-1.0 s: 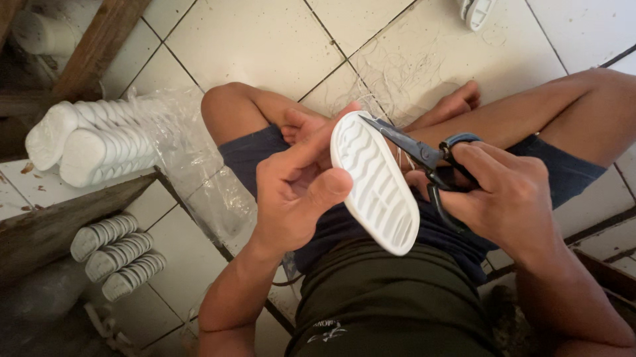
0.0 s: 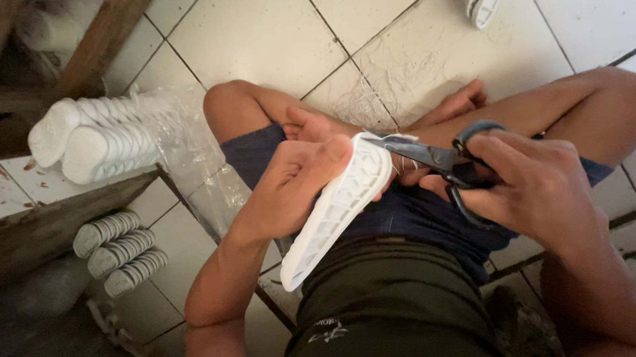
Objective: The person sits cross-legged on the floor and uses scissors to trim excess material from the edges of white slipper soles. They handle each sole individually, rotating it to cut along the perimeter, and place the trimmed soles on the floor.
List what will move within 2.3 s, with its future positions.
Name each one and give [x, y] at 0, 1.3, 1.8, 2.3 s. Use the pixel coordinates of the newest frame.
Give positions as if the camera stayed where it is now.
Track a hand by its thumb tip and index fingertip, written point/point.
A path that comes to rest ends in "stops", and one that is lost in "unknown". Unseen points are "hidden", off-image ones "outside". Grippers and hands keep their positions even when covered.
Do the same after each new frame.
white slipper sole: [338, 208] [315, 174] [318, 148] [319, 140]
left hand: [334, 146]/[373, 172] [382, 201]/[331, 98] [360, 196]/[347, 128] [358, 192]/[340, 113]
right hand: [439, 192]/[476, 159] [433, 191]/[480, 173] [439, 184]/[486, 173] [432, 180]/[478, 168]

